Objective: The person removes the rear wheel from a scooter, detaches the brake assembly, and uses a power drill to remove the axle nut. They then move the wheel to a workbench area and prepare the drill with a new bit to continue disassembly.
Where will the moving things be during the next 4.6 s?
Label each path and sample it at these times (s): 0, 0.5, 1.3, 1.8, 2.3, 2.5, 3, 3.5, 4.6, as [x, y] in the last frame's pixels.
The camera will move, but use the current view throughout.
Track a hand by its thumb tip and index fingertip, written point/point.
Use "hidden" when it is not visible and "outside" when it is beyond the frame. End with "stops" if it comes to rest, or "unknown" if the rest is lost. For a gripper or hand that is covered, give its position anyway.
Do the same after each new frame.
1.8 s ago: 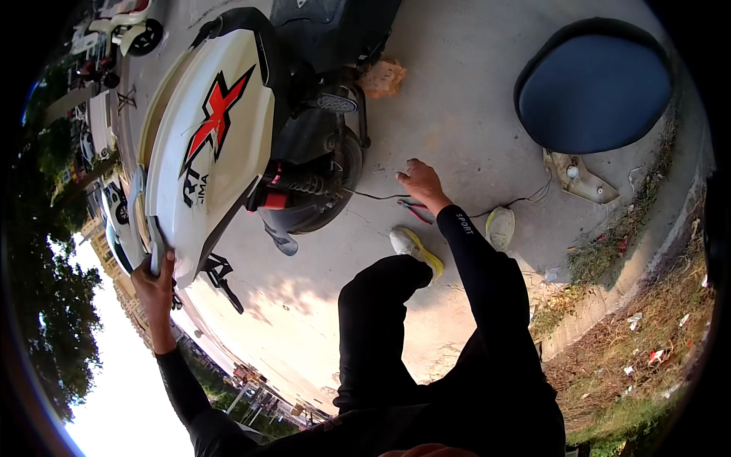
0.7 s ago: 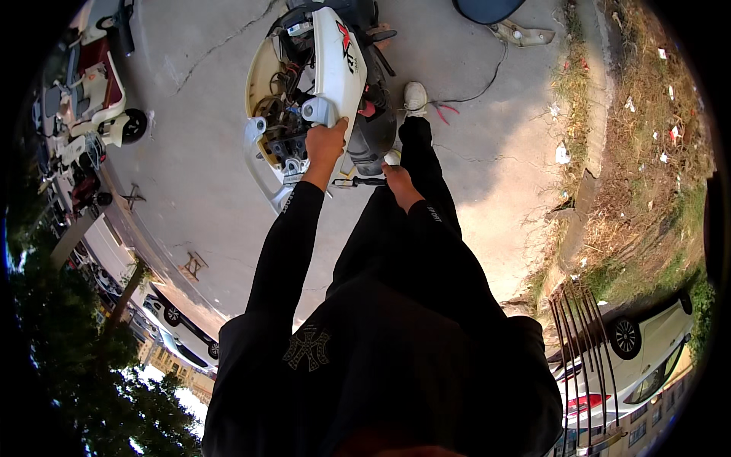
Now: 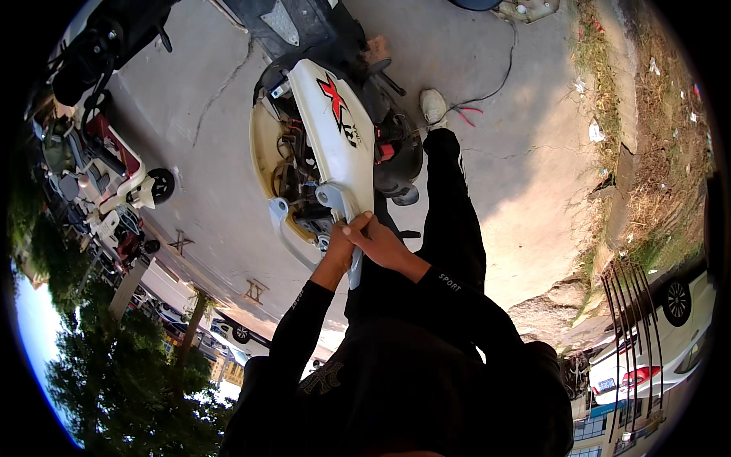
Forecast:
white and black scooter: [318, 120] [318, 122] [323, 116] [322, 118] [320, 117] [315, 117] [299, 131] [302, 120] [292, 139]
left hand: [367, 214]/[369, 216] [366, 223]/[369, 227] [365, 217]/[359, 228] [343, 233]/[335, 243] [317, 239]/[314, 244] [315, 243]/[313, 243] [289, 272]/[288, 267] [298, 261]/[292, 264] [285, 272]/[284, 268]
right hand: [346, 229]/[365, 225] [341, 238]/[365, 237] [348, 226]/[349, 231] [318, 244]/[332, 246] [290, 255]/[312, 250] [290, 260]/[307, 254] [277, 288]/[285, 265] [281, 284]/[292, 262] [272, 291]/[275, 269]

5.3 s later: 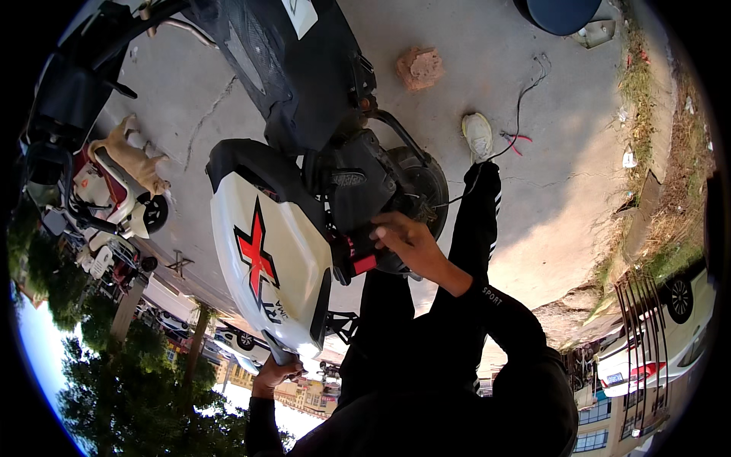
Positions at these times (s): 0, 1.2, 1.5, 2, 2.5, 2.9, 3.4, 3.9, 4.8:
white and black scooter: [280, 189] [278, 164] [268, 162] [265, 159] [275, 170] [269, 172] [270, 173] [275, 177] [273, 202]
right hand: [380, 233]/[375, 225] [314, 151]/[323, 119] [308, 155]/[318, 120] [302, 153]/[311, 118] [290, 157]/[304, 119] [285, 152]/[299, 117] [285, 154]/[295, 120] [282, 167]/[295, 127] [418, 82]/[420, 46]

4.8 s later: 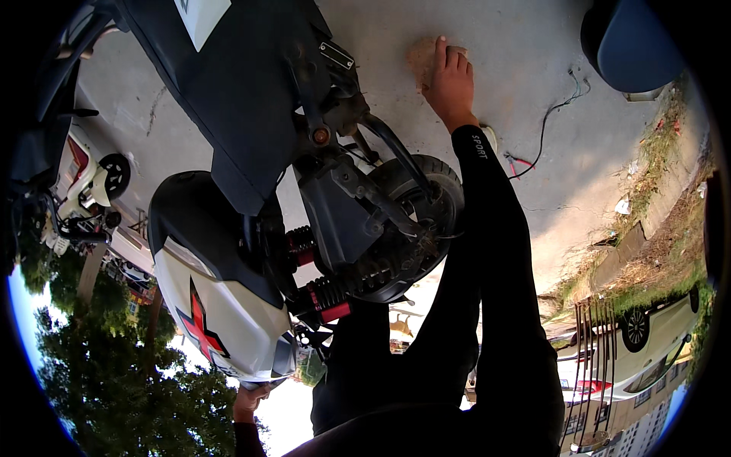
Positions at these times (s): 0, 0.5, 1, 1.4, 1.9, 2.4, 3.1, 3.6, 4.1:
white and black scooter: [234, 200] [241, 194] [233, 193] [242, 201] [274, 199] [287, 198] [314, 181] [320, 186] [313, 224]
left hand: [270, 389]/[264, 384] [272, 382]/[266, 378] [270, 387]/[265, 386] [278, 389]/[273, 376] [314, 401]/[305, 389] [336, 387]/[333, 390] [388, 395]/[382, 399] [385, 388]/[378, 392] [378, 376]/[343, 365]
right hand: [426, 79]/[442, 38] [436, 74]/[417, 38] [422, 79]/[416, 40] [334, 263]/[339, 258] [319, 300]/[330, 280] [352, 284]/[347, 264] [405, 262]/[388, 251] [401, 264]/[385, 243] [515, 317]/[514, 299]

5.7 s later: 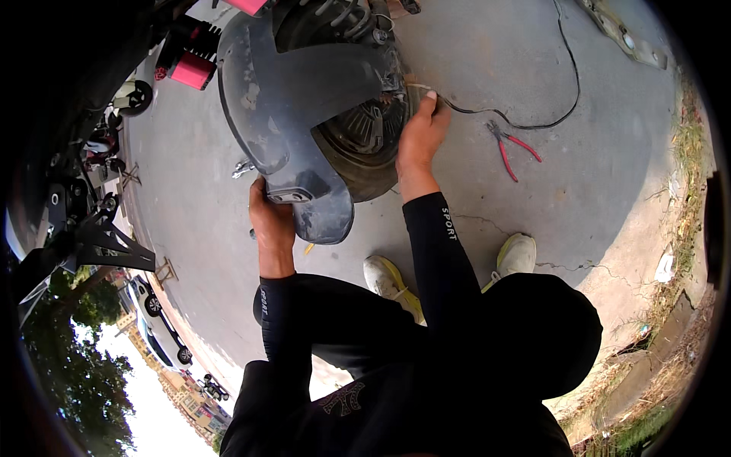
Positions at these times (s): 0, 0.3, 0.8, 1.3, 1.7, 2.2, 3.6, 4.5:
black plastic rear fender: [280, 120] [255, 117] [257, 126] [266, 131] [256, 139] [272, 130] [257, 132] [257, 132]
rear wheel with hub motor: [360, 131] [360, 131] [360, 131] [360, 131] [360, 131] [360, 131] [344, 131] [362, 172]
left hand: [264, 186]/[271, 172] [220, 198]/[231, 167] [218, 185]/[238, 164] [227, 169]/[249, 155] [214, 185]/[243, 162] [245, 178]/[253, 161] [274, 157]/[248, 140] [270, 207]/[272, 186]
right hand: [432, 95]/[430, 97] [384, 94]/[386, 88] [375, 97]/[356, 100] [362, 87]/[338, 101] [350, 101]/[325, 117] [392, 101]/[361, 111] [410, 139]/[379, 139] [426, 183]/[405, 183]

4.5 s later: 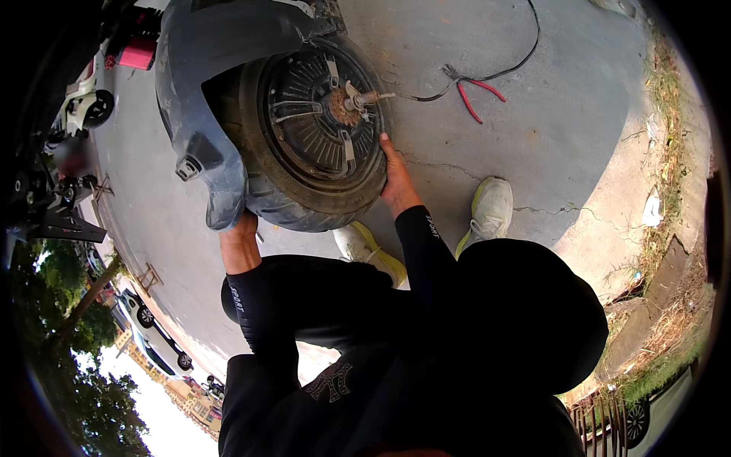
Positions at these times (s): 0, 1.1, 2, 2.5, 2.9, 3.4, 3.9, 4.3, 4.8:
rear wheel with hub motor: [314, 131] [333, 235] [365, 317] [351, 255] [347, 245] [351, 250] [357, 256] [335, 264] [330, 280]
black motor cable: [516, 66] [516, 66] [516, 66] [516, 66] [516, 66] [516, 66] [516, 66] [516, 66] [466, 160]
beige swingarm cover: [617, 6] [617, 6] [617, 6] [617, 6] outside outside [358, 41] [367, 39] [367, 39]
left hand: [224, 179]/[226, 159] [354, 201]/[280, 156] [352, 289]/[285, 275] [347, 319]/[281, 300] [343, 314]/[275, 296] [354, 325]/[291, 307] [371, 321]/[317, 308] [348, 316]/[291, 298] [353, 321]/[297, 307]
right hand: [382, 135]/[362, 141] [478, 293]/[458, 273] [529, 101]/[531, 98] outside outside [471, 1]/outside [368, 73]/[361, 73] [427, 103]/[411, 89] [435, 80]/[423, 69]

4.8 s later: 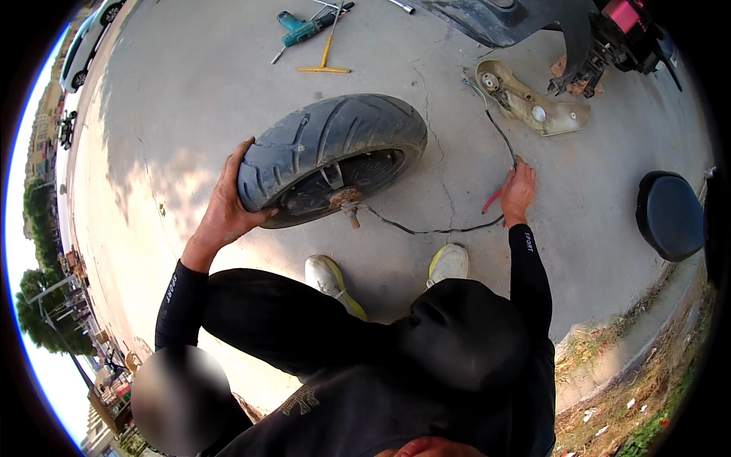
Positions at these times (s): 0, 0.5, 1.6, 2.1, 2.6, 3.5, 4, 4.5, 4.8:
rear wheel with hub motor: [331, 160] [332, 157] [333, 166] [337, 182] [332, 181] [327, 177] [333, 167] [326, 169] [317, 176]
black motor cable: [480, 225] [484, 273] [473, 239] stops
metal axle nut and washers: [349, 208] [349, 208] [349, 208] [381, 189] [378, 189] [390, 190] [439, 215] [516, 104] [498, 100]
left hand: [270, 211]/[250, 139] [271, 195]/[251, 127] [296, 173]/[262, 108] [331, 150]/[295, 96] [327, 140]/[290, 88] [307, 137]/[270, 81] [291, 149]/[262, 93] [280, 206]/[238, 148] [274, 216]/[228, 159]
right hand: [511, 169]/[517, 157] [512, 280]/[522, 279] [400, 198]/[411, 171] [383, 191]/[390, 161] [386, 183]/[397, 162] [374, 184]/[392, 164] [437, 200]/[435, 195] [519, 92]/[511, 87] [485, 96]/[482, 89]

